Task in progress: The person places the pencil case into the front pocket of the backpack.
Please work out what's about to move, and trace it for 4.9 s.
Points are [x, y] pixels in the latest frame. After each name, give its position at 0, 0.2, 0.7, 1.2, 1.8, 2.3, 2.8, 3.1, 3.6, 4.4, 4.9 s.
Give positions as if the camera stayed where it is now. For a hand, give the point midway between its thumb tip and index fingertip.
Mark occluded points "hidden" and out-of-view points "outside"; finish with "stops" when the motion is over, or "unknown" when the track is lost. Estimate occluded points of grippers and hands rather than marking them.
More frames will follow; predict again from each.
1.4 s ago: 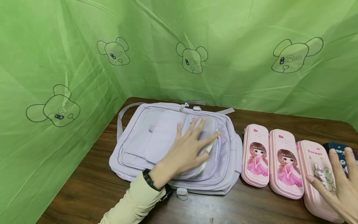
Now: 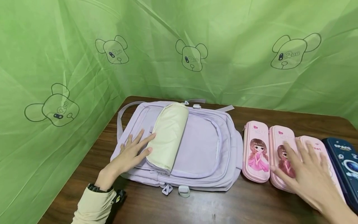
pink pencil case with girl picture: [256, 151] [256, 151] [255, 148] [255, 148] [256, 128] [222, 158] [211, 158] [195, 159] [192, 158] [182, 157] [184, 157]
right hand: [280, 156] [258, 158] [249, 159] [251, 159] [268, 142] [243, 173] [230, 170] [212, 170] [212, 162] [186, 158] [188, 154]

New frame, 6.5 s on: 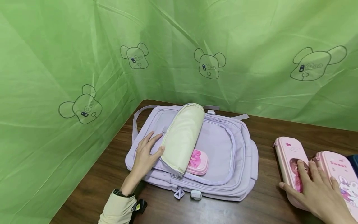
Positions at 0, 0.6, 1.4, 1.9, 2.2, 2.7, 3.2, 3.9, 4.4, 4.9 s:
pink pencil case with girl picture: [294, 169] [291, 170] [285, 138] [267, 136] [254, 137] [238, 141] [229, 147] [228, 145] [227, 145] [220, 142]
right hand: [293, 172] [291, 171] [290, 144] [272, 146] [261, 148] [246, 153] [238, 157] [239, 152] [246, 152] [238, 147]

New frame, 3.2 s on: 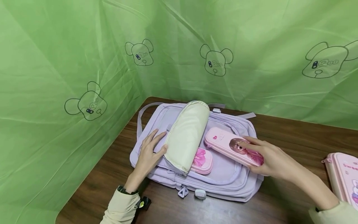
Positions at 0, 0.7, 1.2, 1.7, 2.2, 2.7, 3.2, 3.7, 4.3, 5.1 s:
pink pencil case with girl picture: [235, 147] [233, 146] [231, 145] [224, 142] [219, 142] [217, 141] [216, 141] [214, 141] stops
right hand: [244, 157] [246, 152] [253, 153] [244, 147] [237, 146] [232, 145] [226, 146] [225, 145] [227, 145] [223, 144]

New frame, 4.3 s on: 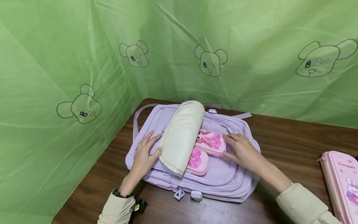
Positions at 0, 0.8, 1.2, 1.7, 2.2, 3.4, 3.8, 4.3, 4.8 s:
right hand: [222, 145] [218, 144] [214, 143] [211, 142] [208, 141] [245, 142] [288, 157] [325, 169] [323, 178]

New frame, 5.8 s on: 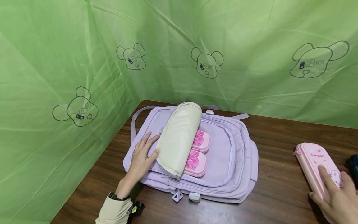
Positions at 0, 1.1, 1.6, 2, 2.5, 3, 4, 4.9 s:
lavender backpack: [191, 153] [191, 153] [190, 153] [191, 154] [191, 154] [191, 154] [190, 157] [192, 161]
pink pencil case with bunny picture: [321, 176] [232, 142] [224, 143] [222, 146] [219, 148] [214, 153] [202, 161] [199, 168]
left hand: [157, 144] [157, 144] [158, 143] [158, 143] [157, 142] [156, 139] [152, 138] [155, 143]
right hand: [318, 174] [239, 150] [230, 151] [229, 157] [226, 160] [221, 164] [209, 171] [198, 175]

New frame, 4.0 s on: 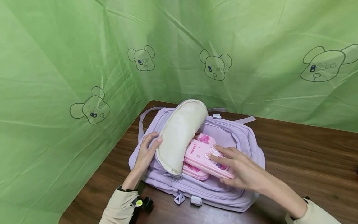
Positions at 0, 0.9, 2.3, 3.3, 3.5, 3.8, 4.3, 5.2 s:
pink pencil case with bunny picture: [209, 159] [206, 166] [212, 168] [204, 164] [204, 165] [206, 164] stops
right hand: [216, 171] [205, 174] [225, 178] [209, 170] [209, 171] [215, 168] [227, 174] [229, 172]

